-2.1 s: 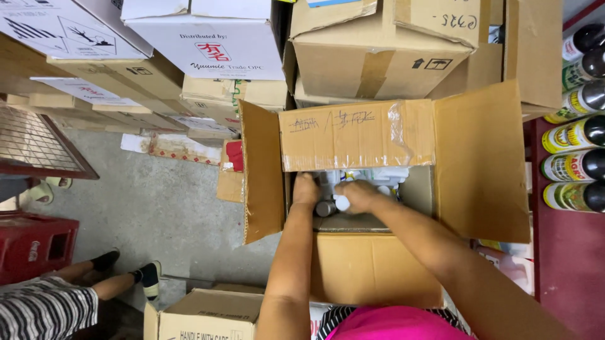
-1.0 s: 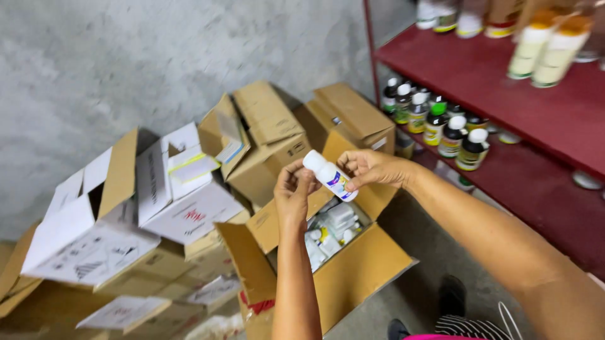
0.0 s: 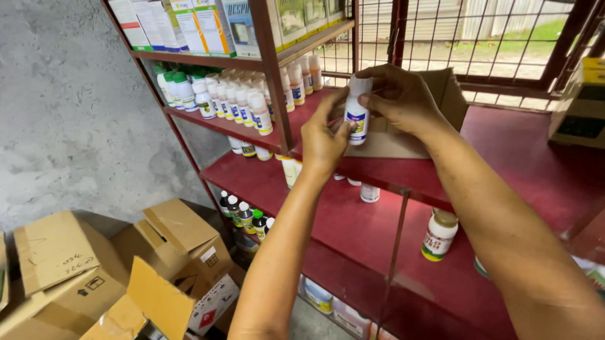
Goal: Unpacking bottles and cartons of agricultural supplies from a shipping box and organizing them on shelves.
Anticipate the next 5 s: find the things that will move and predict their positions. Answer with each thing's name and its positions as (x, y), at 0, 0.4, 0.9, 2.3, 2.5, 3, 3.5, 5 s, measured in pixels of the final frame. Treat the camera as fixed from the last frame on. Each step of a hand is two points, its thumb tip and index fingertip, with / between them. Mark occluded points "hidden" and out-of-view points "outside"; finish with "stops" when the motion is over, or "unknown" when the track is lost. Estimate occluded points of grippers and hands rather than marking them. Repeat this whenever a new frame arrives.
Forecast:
white bottle with purple label: (357, 111) (369, 93) (362, 100) (337, 112) (337, 112) (337, 112) hidden hidden
left hand: (353, 124)/(345, 89) (362, 95)/(363, 66) (347, 90)/(349, 90) (329, 96)/(331, 92) (330, 94)/(333, 77) (256, 177)/(246, 154) (127, 307)/(106, 286) outside
right hand: (361, 101)/(359, 77) (370, 87)/(370, 63) (364, 94)/(363, 78) (342, 89)/(336, 71) (334, 90)/(327, 69) (259, 167)/(250, 147) (123, 298)/(107, 282) outside

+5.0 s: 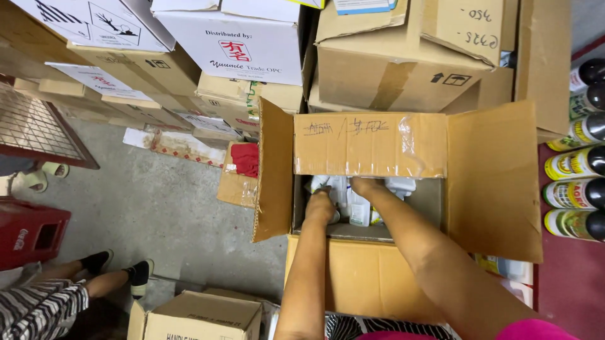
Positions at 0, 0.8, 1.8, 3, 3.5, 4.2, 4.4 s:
white bottle with purple label: hidden (362, 187) outside hidden hidden hidden hidden
left hand: (331, 207)/(328, 195) (350, 206)/(352, 178) (504, 326)/(515, 267) unknown
right hand: (351, 173)/(355, 161) (376, 169)/(370, 181) (602, 305)/outside unknown

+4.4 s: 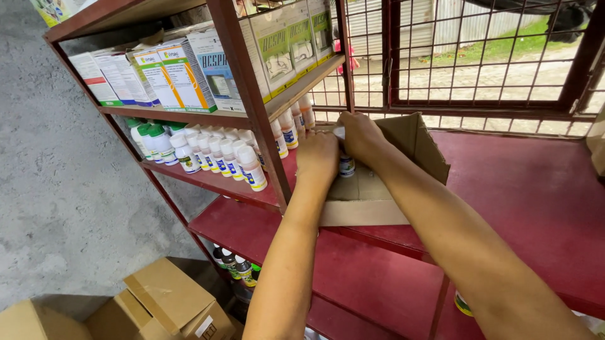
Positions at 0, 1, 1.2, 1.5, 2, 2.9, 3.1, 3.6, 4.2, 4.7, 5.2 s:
white bottle with purple label: (345, 155) (335, 168) stops
left hand: (328, 143)/(327, 141) (333, 147)/(330, 127) (321, 171)/(323, 151) (277, 235)/(281, 203) outside/(147, 324) outside outside outside outside outside outside
right hand: (343, 139)/(343, 128) (346, 144)/(342, 125) (333, 161)/(331, 143) (297, 228)/(285, 191) (171, 333)/(155, 312) outside outside outside outside outside outside

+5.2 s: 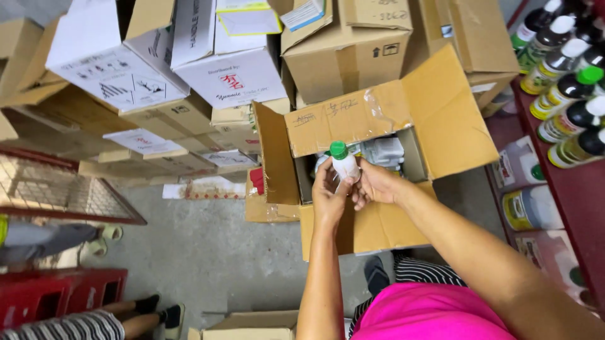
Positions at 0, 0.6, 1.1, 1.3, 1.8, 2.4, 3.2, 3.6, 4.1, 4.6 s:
white bottle with green cap: (344, 163) (424, 169) outside outside hidden hidden hidden hidden hidden hidden
left hand: (353, 179)/(338, 156) (441, 201)/(418, 175) outside outside unknown
right hand: (359, 154)/(346, 182) (467, 146)/(452, 134) outside outside unknown

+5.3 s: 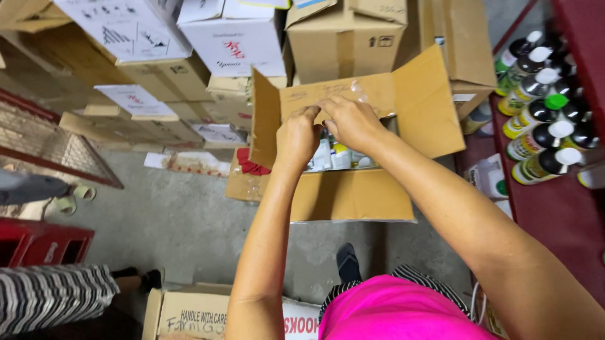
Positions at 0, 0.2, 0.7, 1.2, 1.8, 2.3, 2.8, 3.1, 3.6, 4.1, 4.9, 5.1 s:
white bottle with purple label: hidden hidden hidden hidden (333, 178) (340, 177) (328, 148) (346, 130) (477, 119) outside hidden hidden
left hand: (319, 127)/(318, 108) (303, 143)/(304, 129) (307, 165)/(311, 160) (317, 160)/(317, 157) (323, 171)/(322, 169) (333, 171)/(326, 158) (318, 141)/(333, 143) (333, 124)/(355, 126) (450, 121)/(473, 126) outside unknown
right hand: (328, 123)/(319, 102) (313, 141)/(305, 125) (330, 157)/(317, 155) (335, 164)/(331, 155) (335, 159)/(334, 154) (348, 159)/(345, 155) (342, 135)/(330, 122) (356, 115)/(346, 96) (508, 104)/(501, 71) outside unknown

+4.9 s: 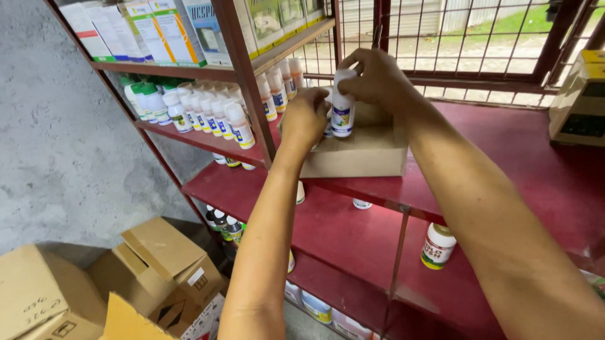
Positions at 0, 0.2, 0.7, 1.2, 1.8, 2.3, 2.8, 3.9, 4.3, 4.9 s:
white bottle with purple label: (343, 104) (348, 103) (349, 107) (350, 110) (355, 129) (355, 129) hidden hidden hidden hidden
left hand: (327, 101)/(327, 92) (326, 97)/(332, 87) (331, 99)/(335, 93) (333, 98)/(337, 90) (336, 100)/(340, 84) (222, 205)/(210, 178) outside outside outside outside
right hand: (341, 86)/(343, 70) (339, 89)/(346, 73) (346, 99)/(354, 82) (348, 102)/(348, 88) (346, 101)/(341, 78) (229, 195)/(216, 172) outside outside outside outside

